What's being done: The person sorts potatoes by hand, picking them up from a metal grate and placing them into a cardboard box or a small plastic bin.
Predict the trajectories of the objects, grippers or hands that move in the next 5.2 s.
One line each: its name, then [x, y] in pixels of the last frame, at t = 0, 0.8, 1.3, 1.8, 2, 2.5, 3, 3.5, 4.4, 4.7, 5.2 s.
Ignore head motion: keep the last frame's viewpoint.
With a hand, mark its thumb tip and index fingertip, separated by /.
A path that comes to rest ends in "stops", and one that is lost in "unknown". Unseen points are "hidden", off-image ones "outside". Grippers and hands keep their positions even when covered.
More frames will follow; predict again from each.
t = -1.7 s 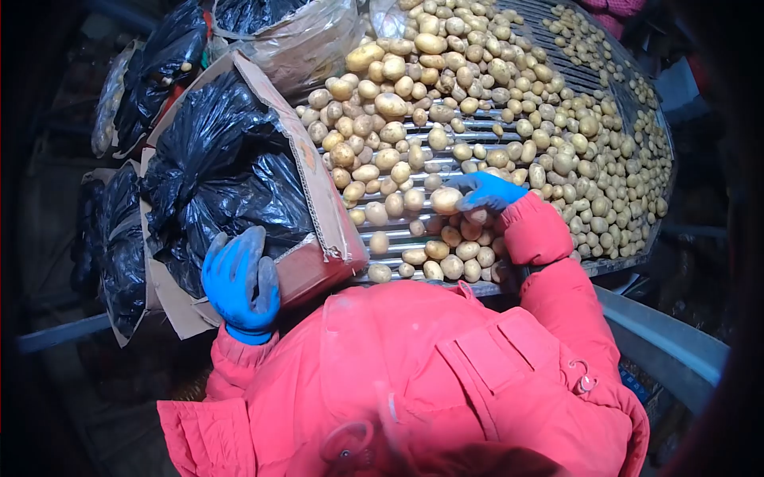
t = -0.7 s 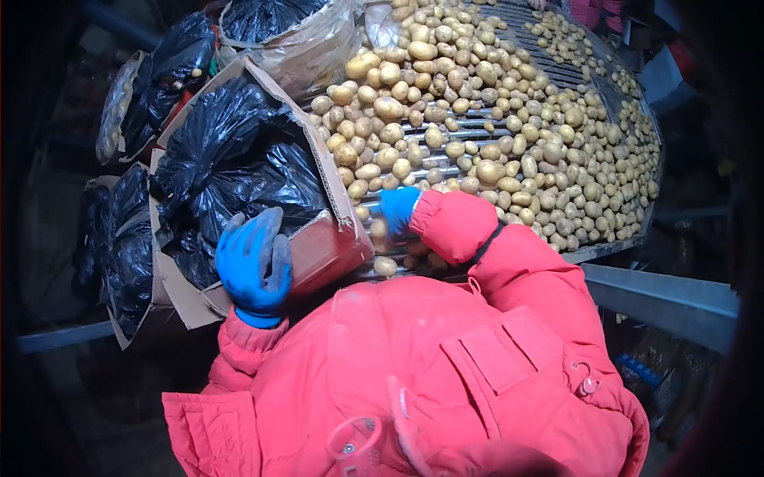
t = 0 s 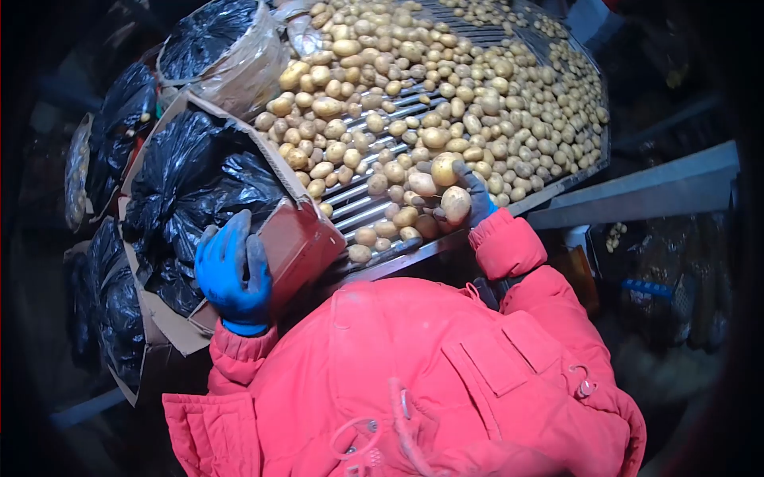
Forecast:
handful of three potatoes: hidden hidden hidden [440, 137] [436, 136] [464, 118] [468, 90] [488, 72] [497, 160] [510, 232] hidden
left hand: [250, 238]/[246, 219] [258, 240]/[255, 220] [258, 238]/[255, 218] [260, 235]/[254, 216] [258, 236]/[253, 217] [255, 233]/[247, 212] [253, 231]/[246, 210] [257, 230]/[244, 212] [260, 240]/[254, 219] [270, 254]/[264, 230] [272, 258]/[267, 236]
right hand: [451, 164]/[419, 169] [582, 289]/[575, 285] [591, 273]/[592, 274] [486, 204]/[475, 204] [433, 145]/[433, 131] [455, 116]/[457, 109] [463, 92]/[479, 77] [476, 64]/[495, 60] [510, 159]/[497, 140] [539, 213]/[504, 204] [589, 292]/[583, 281]

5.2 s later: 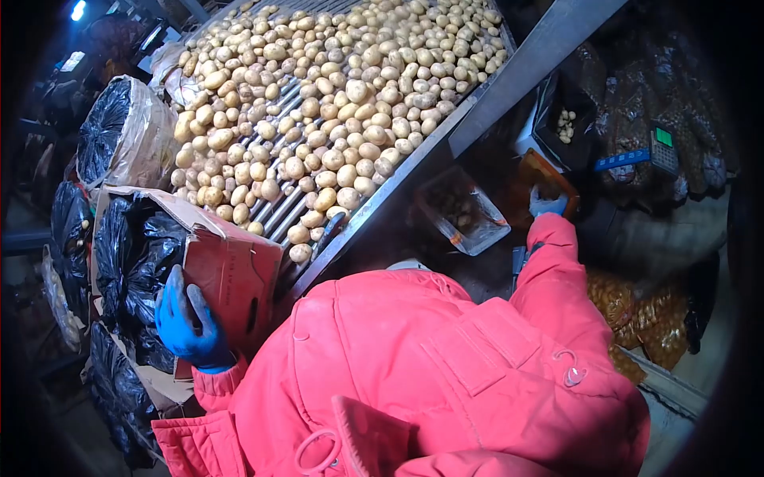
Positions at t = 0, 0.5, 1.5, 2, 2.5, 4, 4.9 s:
handful of small potatoes: hidden hidden [396, 48] [360, 58] [298, 102] [486, 205] hidden
right hand: [558, 188]/[546, 181] [415, 140]/[407, 142] [380, 54]/[387, 46] [355, 60]/[354, 44] [297, 108]/[291, 92] [504, 178]/[486, 188] [407, 119]/[412, 108]

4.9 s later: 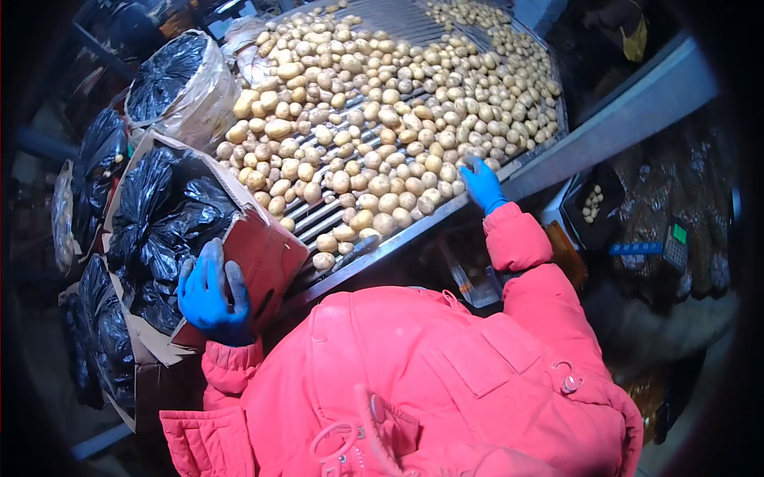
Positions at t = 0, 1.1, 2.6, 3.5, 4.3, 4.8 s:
right hand: [458, 168]/[464, 158] [427, 149]/[437, 147] [410, 148]/[423, 146] [398, 166]/[408, 147] [363, 126]/[364, 110] [391, 108]/[404, 86]

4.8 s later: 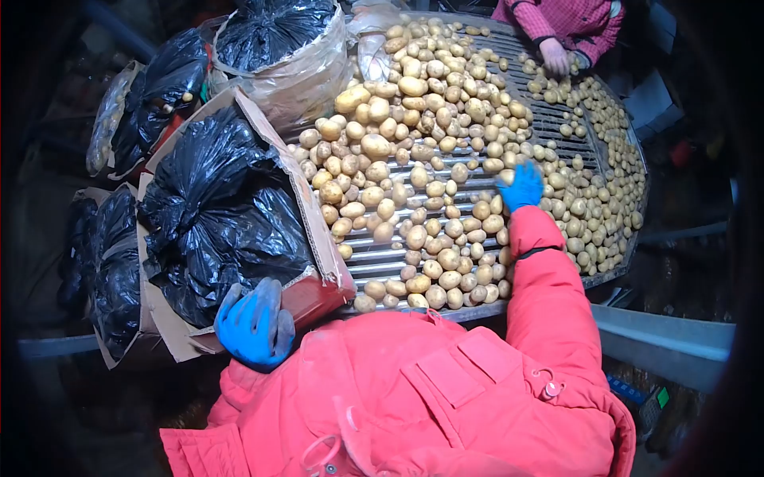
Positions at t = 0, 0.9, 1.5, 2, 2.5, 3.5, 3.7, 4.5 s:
large oblong yellow potato: [352, 98] [352, 98] [352, 98] [352, 98] [350, 111] [443, 196] [454, 212] [386, 239]
right hand: [495, 179]/[516, 162] [413, 93]/[417, 71] [395, 113]/[397, 105] [405, 148]/[415, 148] [350, 124]/[350, 101] [467, 177]/[436, 179] [476, 194]/[442, 195] [387, 252]/[392, 226]

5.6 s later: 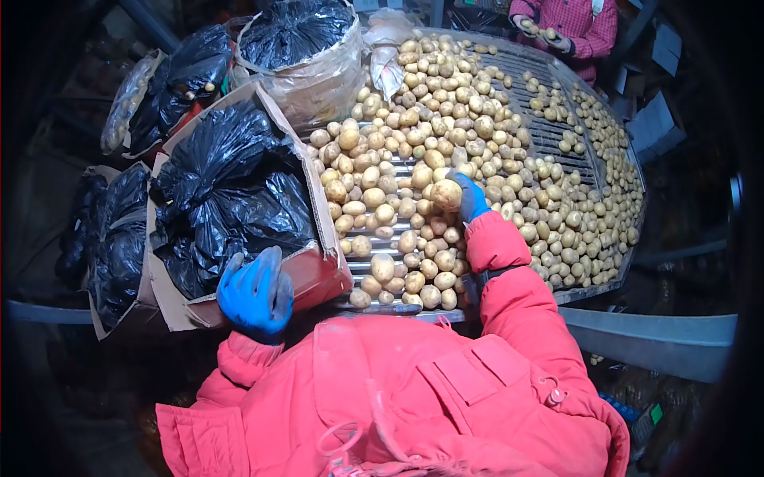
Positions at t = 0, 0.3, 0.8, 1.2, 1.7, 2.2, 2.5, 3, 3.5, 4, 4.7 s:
large oblong tan potato: [445, 194] [453, 152] [425, 96] [490, 92] [429, 118] [442, 131] [495, 143] [455, 212] [396, 277] stops
right hand: [450, 177]/[443, 171] [447, 161]/[450, 143] [423, 105]/[432, 81] [488, 105]/[494, 86] [428, 128]/[432, 104] [438, 141]/[441, 118] [491, 156]/[499, 129] [465, 216]/[447, 197] [481, 124]/[487, 114] [496, 142]/[497, 135] [514, 138]/[508, 125]

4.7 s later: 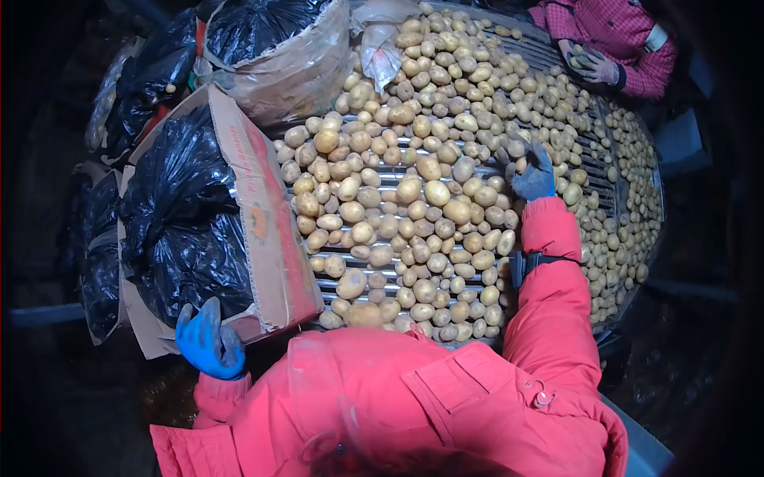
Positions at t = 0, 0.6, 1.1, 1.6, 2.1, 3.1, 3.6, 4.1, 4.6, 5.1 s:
handful of small potatoes: [517, 153] [491, 175] [477, 165] [470, 160] [455, 137] [455, 152] [472, 150] [483, 181] [503, 313] [478, 385]
left hand: [224, 327]/[212, 306] [226, 329]/[212, 304] [226, 328]/[212, 304] [224, 327]/[212, 305] [224, 326]/[213, 302] [224, 325]/[211, 301] [224, 325]/[211, 302] [223, 325]/[213, 305] [232, 340]/[220, 319] [237, 354]/[227, 333]
right hand: [529, 156]/[524, 139] [485, 176]/[488, 169] [475, 171]/[477, 160] [475, 161]/[468, 148] [451, 146]/[449, 123] [452, 154]/[447, 140] [481, 136]/[465, 129] [492, 179]/[482, 161] [532, 307]/[511, 286] [497, 385]/[489, 375]

